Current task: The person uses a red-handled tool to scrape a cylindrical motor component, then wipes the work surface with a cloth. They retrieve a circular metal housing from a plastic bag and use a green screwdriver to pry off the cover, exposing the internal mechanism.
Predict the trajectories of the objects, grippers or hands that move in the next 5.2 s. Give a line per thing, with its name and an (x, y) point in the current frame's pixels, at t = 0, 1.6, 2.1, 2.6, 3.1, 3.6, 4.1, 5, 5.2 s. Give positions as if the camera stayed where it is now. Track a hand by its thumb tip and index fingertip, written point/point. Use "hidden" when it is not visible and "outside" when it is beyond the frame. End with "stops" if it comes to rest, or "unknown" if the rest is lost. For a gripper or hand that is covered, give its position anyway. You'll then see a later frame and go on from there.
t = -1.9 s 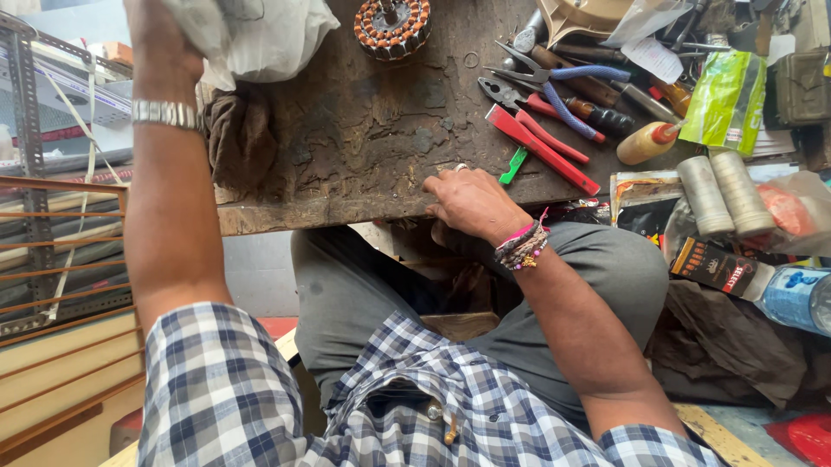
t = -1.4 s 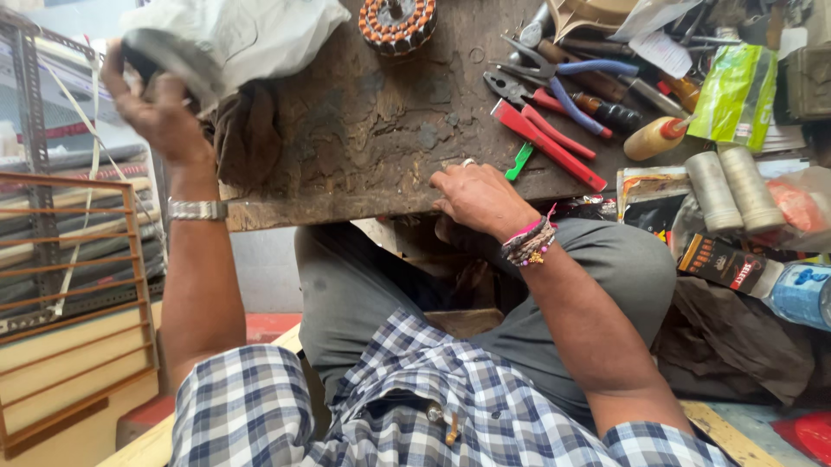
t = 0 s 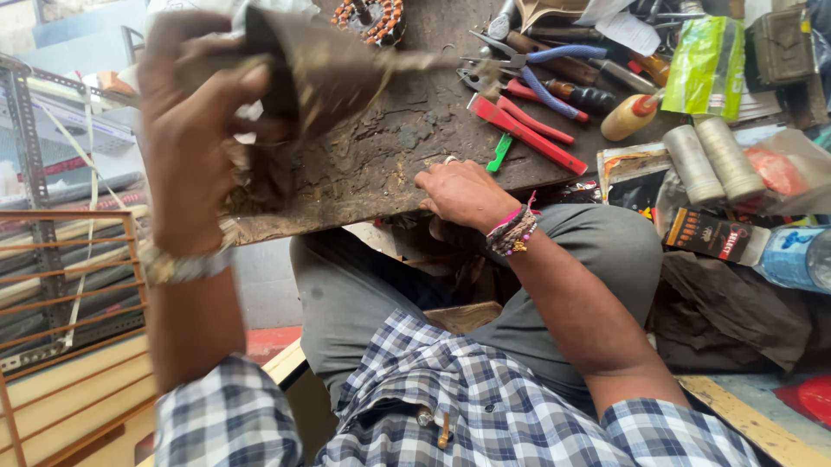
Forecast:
cone-shaped metal fan cover with brown tape: (309, 75) (553, 5) (542, 17) stops
white plastic bag: (240, 16) (240, 16) (240, 16) (218, 30) (209, 30) (210, 24) (204, 32) (326, 126) (329, 131)
left hand: (251, 78)/(226, 27) outside (374, 8)/outside (198, 101)/(189, 88) (201, 29)/(205, 22) (204, 15)/(199, 7) (234, 38)/(192, 8) (320, 188)/(324, 179) (244, 67)/(255, 78)
right hand: (423, 207)/(429, 188) (425, 207)/(431, 185) (429, 205)/(431, 186) (432, 209)/(436, 190) (428, 211)/(433, 190) (427, 210)/(432, 189) (427, 193)/(429, 179) (396, 251)/(387, 239) (399, 188)/(411, 185)

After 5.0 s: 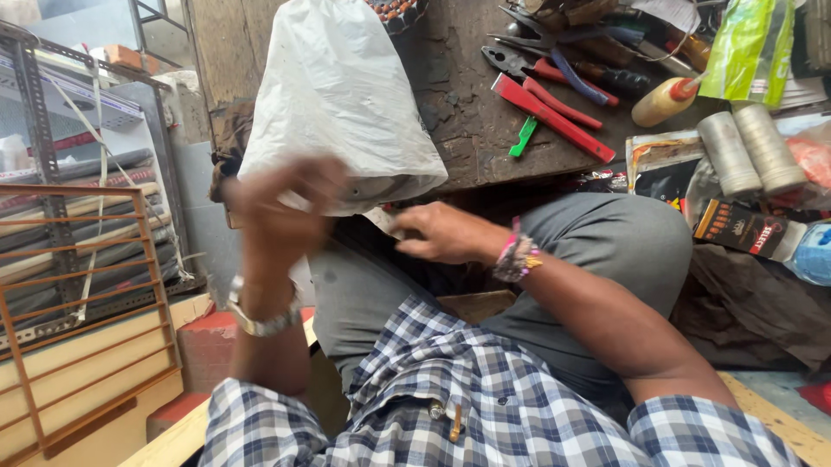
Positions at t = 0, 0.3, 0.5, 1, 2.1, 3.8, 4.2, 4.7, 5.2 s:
white plastic bag: (338, 110) (340, 115) (361, 113) (367, 120) (250, 58) hidden (235, 90) stops
circular metal motor housing: (377, 189) (362, 185) (368, 187) (375, 191) (406, 123) (401, 129) (402, 128) (396, 136) (393, 138)
left hand: (332, 174)/(336, 165) (255, 47)/(266, 58) (304, 62)/(315, 89) (325, 88)/(335, 104) (287, 84)/(239, 24) unknown
right hand: (407, 238)/(398, 225) (410, 174)/(422, 171) (419, 163)/(418, 150) (415, 172)/(413, 162) (446, 130)/(481, 93) (434, 144)/(471, 88) (437, 142)/(468, 82) (460, 115)/(472, 99) (460, 115)/(471, 105)

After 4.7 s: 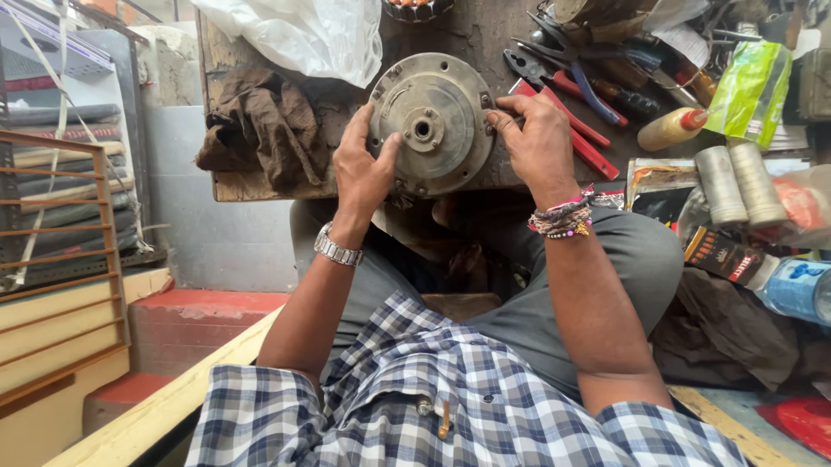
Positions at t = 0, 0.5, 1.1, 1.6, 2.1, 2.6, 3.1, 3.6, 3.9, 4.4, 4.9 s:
circular metal motor housing: (431, 125) (429, 125) (436, 119) (440, 120) (476, 100) (473, 102) (470, 101) (466, 104) (466, 96) (465, 104) (466, 105)
left hand: (396, 132)/(369, 100) (366, 121)/(356, 106) (364, 121)/(364, 132) (378, 125)/(375, 125) (414, 105)/(404, 95) (412, 112)/(401, 104) (408, 113)/(399, 106) (397, 106)/(396, 104) (378, 100)/(384, 93) (396, 136)/(377, 111) (396, 130)/(400, 120)
right hand: (489, 114)/(501, 101) (489, 114)/(501, 106) (510, 98)/(507, 103) (508, 101)/(510, 99) (536, 97)/(552, 91) (535, 92)/(543, 87) (533, 86)/(541, 84) (533, 89)/(536, 88) (536, 85)/(539, 76) (517, 105)/(524, 88) (504, 124)/(520, 88)

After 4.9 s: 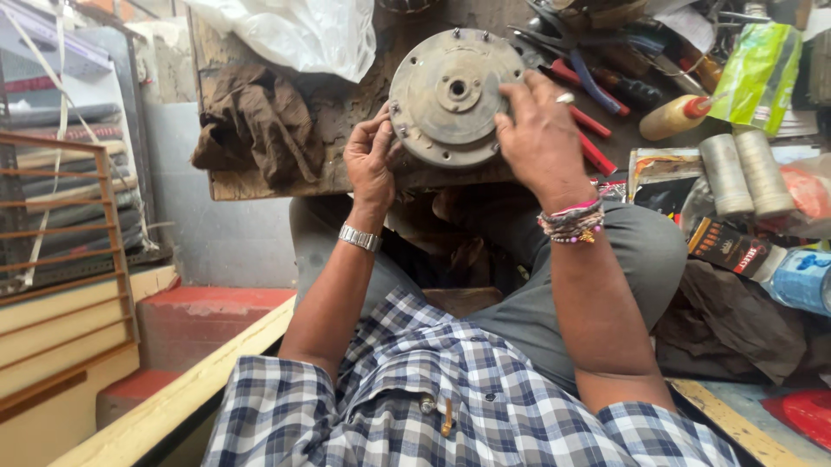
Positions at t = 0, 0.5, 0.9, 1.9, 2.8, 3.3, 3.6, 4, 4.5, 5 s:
circular metal motor housing: (456, 97) (459, 96) (459, 98) (455, 98) (442, 83) (440, 82) (437, 82) stops
small green-handled folding blade: (521, 144) (521, 144) (521, 144) (521, 144) (521, 144) (528, 135) hidden hidden hidden (496, 161)
flat red-handled scraper: (588, 148) (588, 148) (588, 148) (588, 148) (588, 148) (588, 148) (585, 137) (573, 130) stops
left hand: (385, 125)/(389, 115) (386, 117)/(389, 113) (386, 122)/(385, 118) (407, 158)/(394, 126) (491, 143)/(483, 66) (482, 144)/(467, 51) (488, 135)/(459, 44) (490, 127)/(457, 34) (487, 126)/(456, 32) (487, 122)/(453, 26)
right hand: (494, 115)/(509, 77) (491, 122)/(505, 91) (490, 121)/(502, 90) (498, 94)/(493, 62) (573, 117)/(578, 109) (530, 151)/(519, 143) (521, 128)/(531, 115) (520, 140)/(522, 124) (525, 113)/(522, 110) (504, 131)/(506, 131)

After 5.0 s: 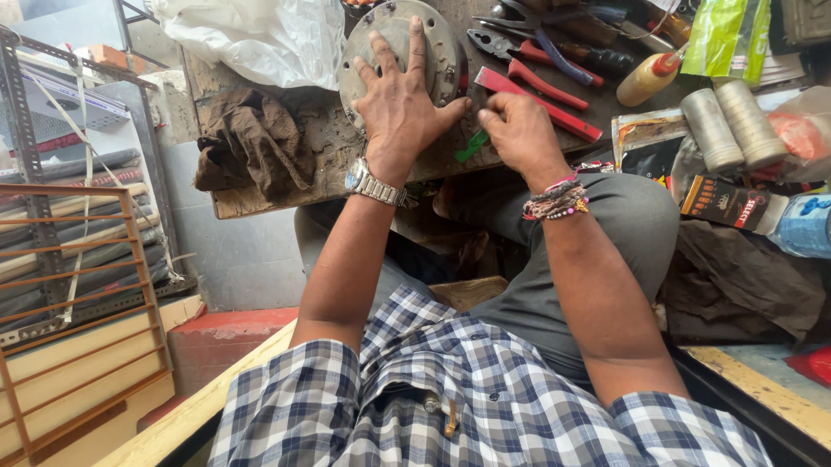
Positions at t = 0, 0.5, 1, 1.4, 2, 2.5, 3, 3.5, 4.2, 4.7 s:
small green-handled folding blade: (473, 145) (457, 152) (463, 155) (455, 151) (456, 145) (461, 156) (463, 149) (465, 141) stops
left hand: (461, 107)/(411, 15) (458, 107)/(413, 13) (456, 109)/(413, 14) (450, 118)/(413, 13) (450, 113)/(412, 10) (447, 117)/(417, 11) stops
right hand: (478, 114)/(482, 114) (468, 109)/(470, 117) (468, 108)/(474, 115) (467, 103)/(474, 114) (466, 98)/(471, 109) (466, 98)/(475, 106) (476, 100)/(480, 106) (494, 88)/(506, 84) (463, 89)/(467, 86) (465, 93)/(472, 84)

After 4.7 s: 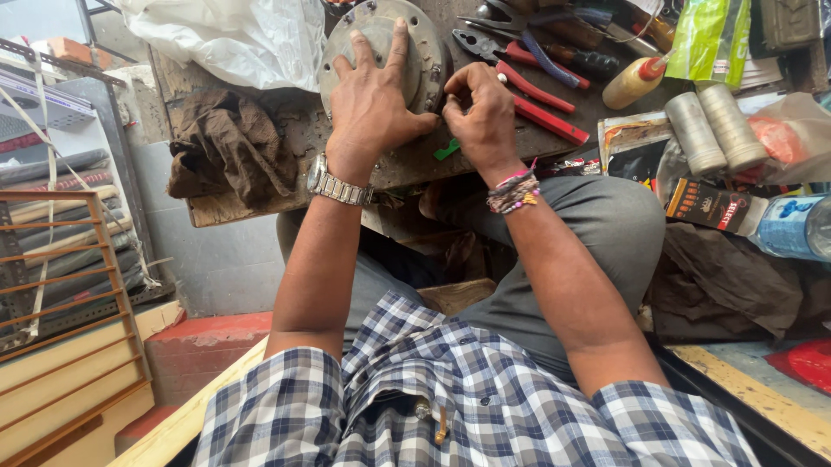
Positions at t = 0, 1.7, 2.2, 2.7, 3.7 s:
green screwdriver: hidden hidden hidden outside (485, 101)
left hand: (430, 125)/(396, 16) (433, 126)/(395, 15) (434, 126)/(395, 13) (435, 122)/(393, 11) (448, 96)/(381, 21)

